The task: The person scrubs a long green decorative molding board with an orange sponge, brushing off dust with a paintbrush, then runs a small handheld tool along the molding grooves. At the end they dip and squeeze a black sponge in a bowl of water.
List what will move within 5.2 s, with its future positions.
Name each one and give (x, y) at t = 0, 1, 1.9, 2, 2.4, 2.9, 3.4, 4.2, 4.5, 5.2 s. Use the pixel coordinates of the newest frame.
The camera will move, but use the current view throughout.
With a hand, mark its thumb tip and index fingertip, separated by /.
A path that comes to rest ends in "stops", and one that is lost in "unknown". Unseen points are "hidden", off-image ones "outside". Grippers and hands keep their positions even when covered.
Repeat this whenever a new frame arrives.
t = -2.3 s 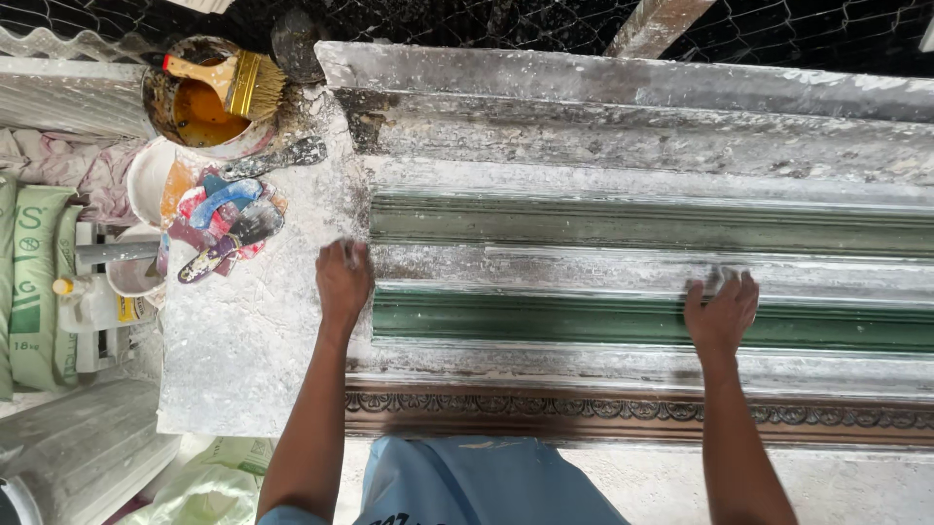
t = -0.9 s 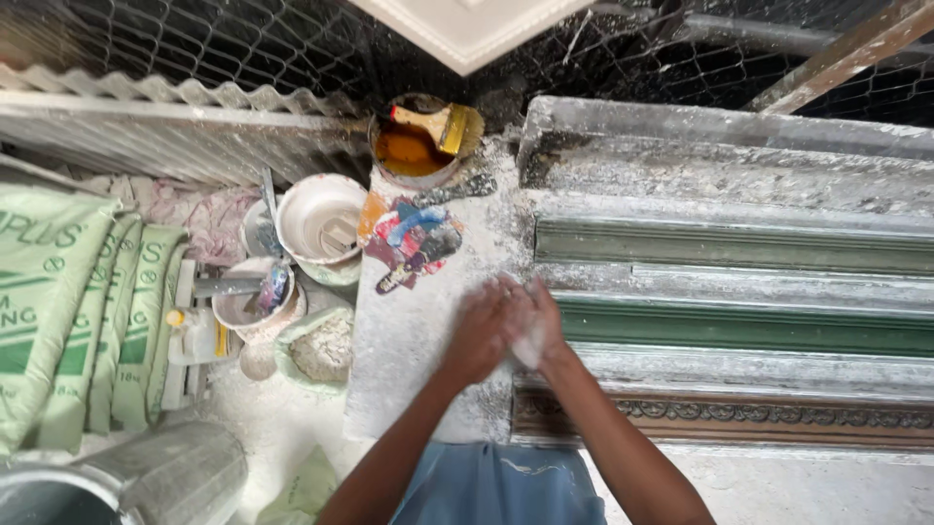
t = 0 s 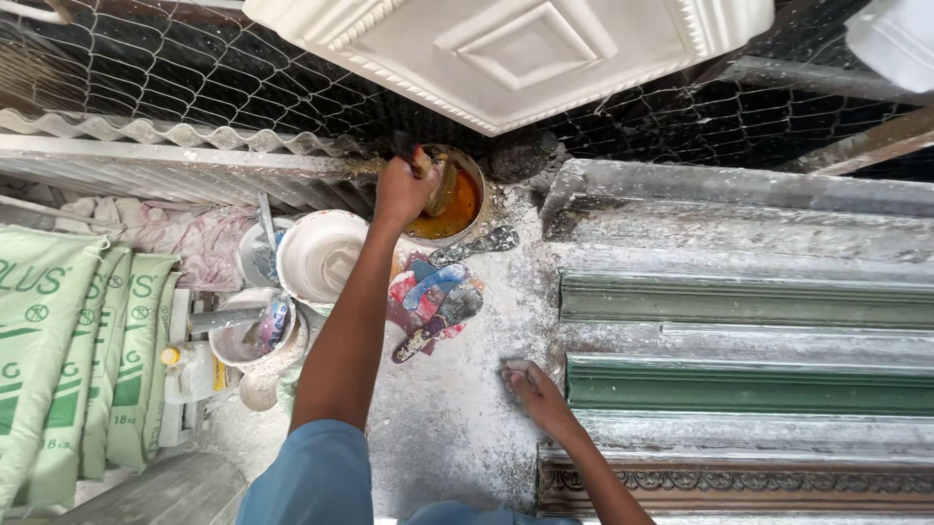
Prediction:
paintbrush with wooden handle and yellow ferrule: (428, 172) (423, 197) (630, 484) outside outside outside outside outside outside outside
left hand: (443, 164)/(429, 165) (437, 203)/(434, 185) (614, 483)/(624, 458) outside/(657, 521) outside outside outside outside outside outside
right hand: (512, 375)/(505, 367) (522, 390)/(513, 380) outside outside outside outside outside outside outside outside

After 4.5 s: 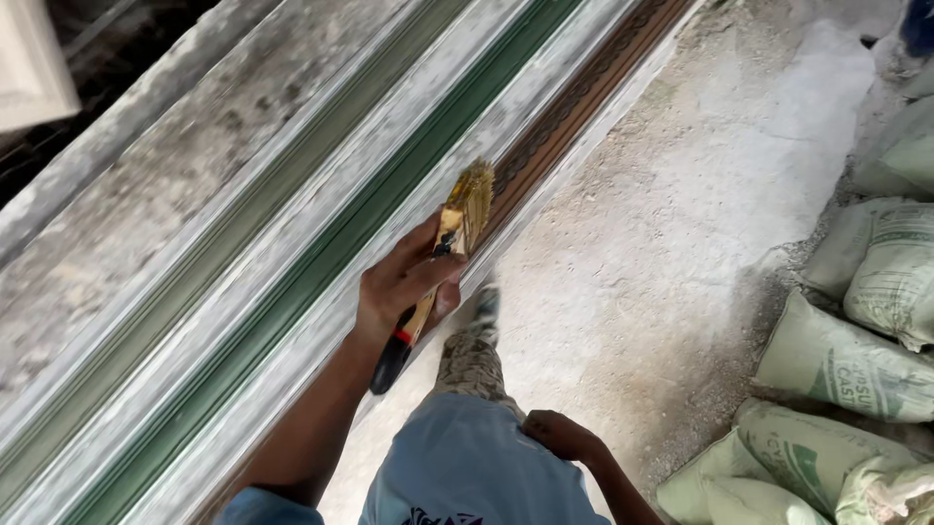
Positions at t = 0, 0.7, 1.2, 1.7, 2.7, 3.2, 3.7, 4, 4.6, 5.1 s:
paintbrush with wooden handle and yellow ferrule: (447, 245) outside outside outside outside outside (483, 191) (434, 429) outside outside
left hand: (460, 265)/(460, 256) (637, 16)/outside outside outside outside outside (490, 210)/(469, 201) (445, 454)/(420, 443) outside outside
right hand: (524, 426)/(528, 432) (656, 251)/(657, 272) (655, 158)/(646, 165) (651, 183)/(646, 188) (719, 18)/(706, 27) outside (559, 111)/(547, 115) (445, 277)/(439, 285) outside outside

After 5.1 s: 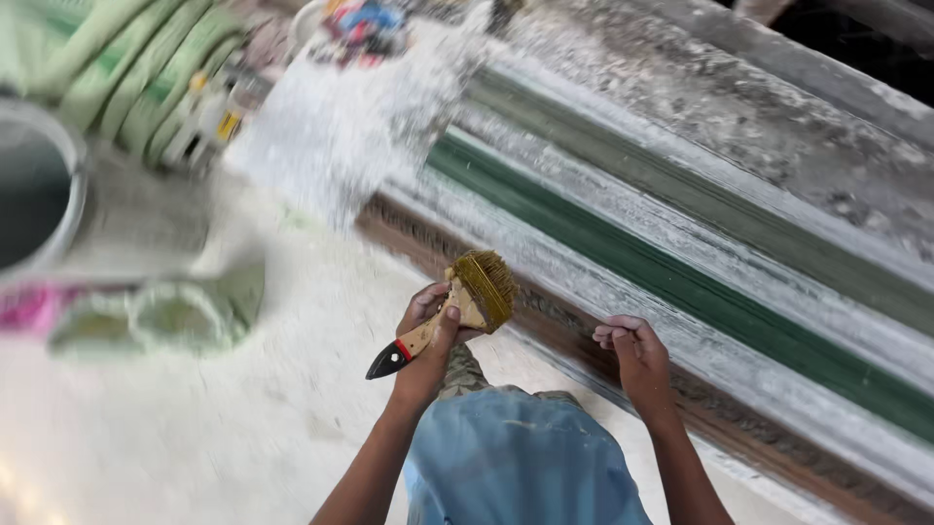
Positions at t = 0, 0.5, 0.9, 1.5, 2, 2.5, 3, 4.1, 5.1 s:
paintbrush with wooden handle and yellow ferrule: (457, 306) (531, 174) (567, 181) (906, 326) outside outside outside outside outside
left hand: (451, 316)/(450, 295) (505, 195)/(538, 191) (538, 211)/(558, 208) (830, 345)/(883, 342) outside outside outside outside outside
right hand: (619, 333)/(608, 326) (607, 370)/(604, 359) (605, 411)/(605, 401) outside outside outside outside outside outside

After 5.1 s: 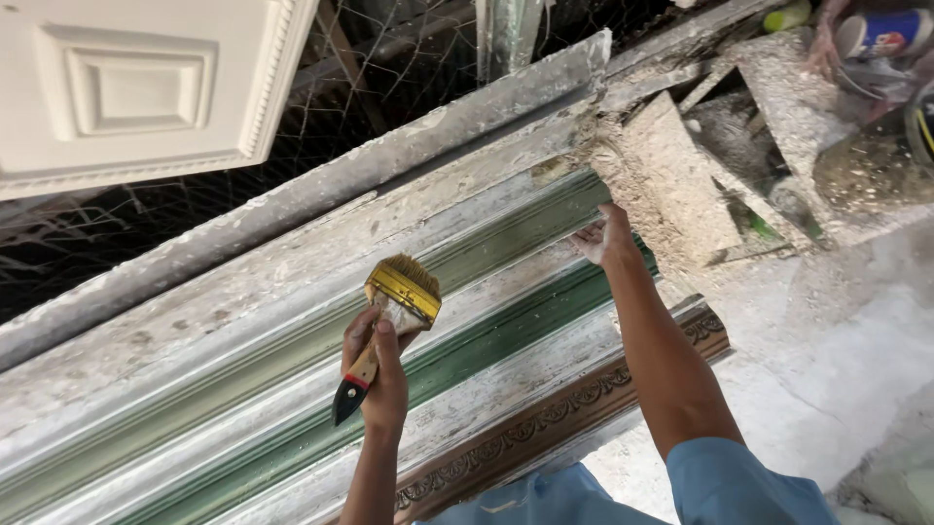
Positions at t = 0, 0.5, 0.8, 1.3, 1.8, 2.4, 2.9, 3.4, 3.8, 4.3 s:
paintbrush with wooden handle and yellow ferrule: (390, 318) (465, 319) (502, 345) (642, 235) (435, 289) outside outside outside outside outside
left hand: (381, 328)/(378, 309) (457, 322)/(448, 294) (484, 341)/(490, 312) (634, 279)/(642, 251) (453, 300)/(462, 290) outside outside outside outside outside
right hand: (598, 197)/(585, 216) (627, 298)/(617, 286) (655, 414)/(643, 394) (636, 433)/(623, 413) (626, 457)/(614, 433) outside outside outside outside outside

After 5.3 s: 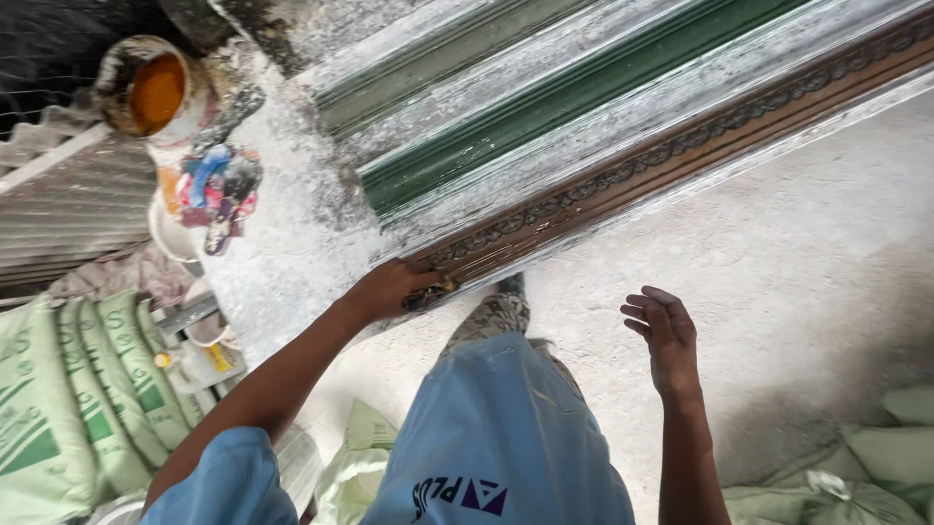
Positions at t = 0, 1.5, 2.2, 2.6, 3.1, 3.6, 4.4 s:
paintbrush with wooden handle and yellow ferrule: (429, 292) (710, 160) outside outside outside outside outside
left hand: (423, 298)/(445, 282) (706, 175)/(705, 157) outside outside outside outside outside
right hand: (651, 305)/(644, 290) (730, 249)/(720, 237) outside outside outside outside outside

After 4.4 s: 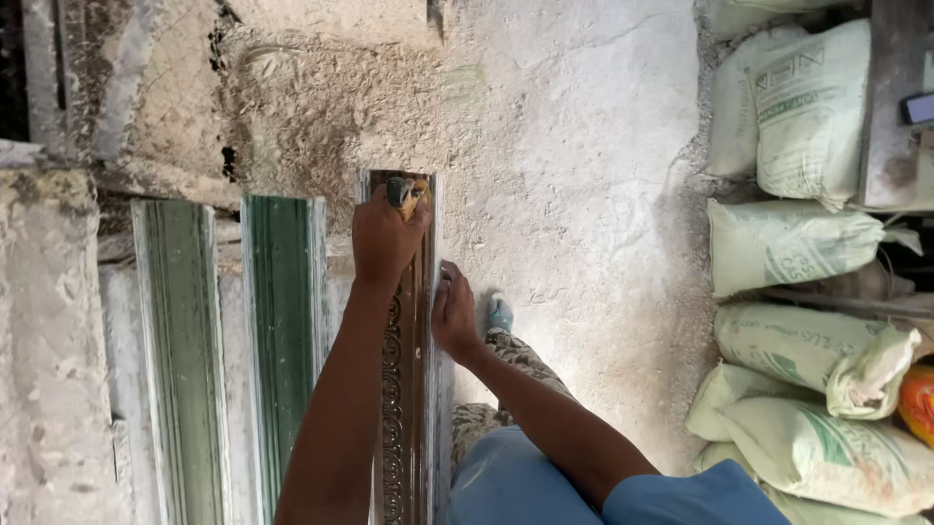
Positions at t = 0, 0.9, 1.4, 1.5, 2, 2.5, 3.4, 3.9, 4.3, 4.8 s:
paintbrush with wooden handle and yellow ferrule: (407, 195) (388, 112) (342, 197) (347, 222) (362, 378) outside outside outside outside outside
left hand: (428, 201)/(413, 194) (417, 101)/(398, 97) (353, 166)/(342, 160) (354, 204)/(342, 192) (370, 368)/(352, 359) outside outside outside outside outside
right hand: (440, 273)/(442, 250) (441, 272)/(443, 247) (437, 271)/(437, 245) (436, 268)/(436, 242) (429, 250)/(433, 219) (425, 499)/(410, 485) outside outside outside outside

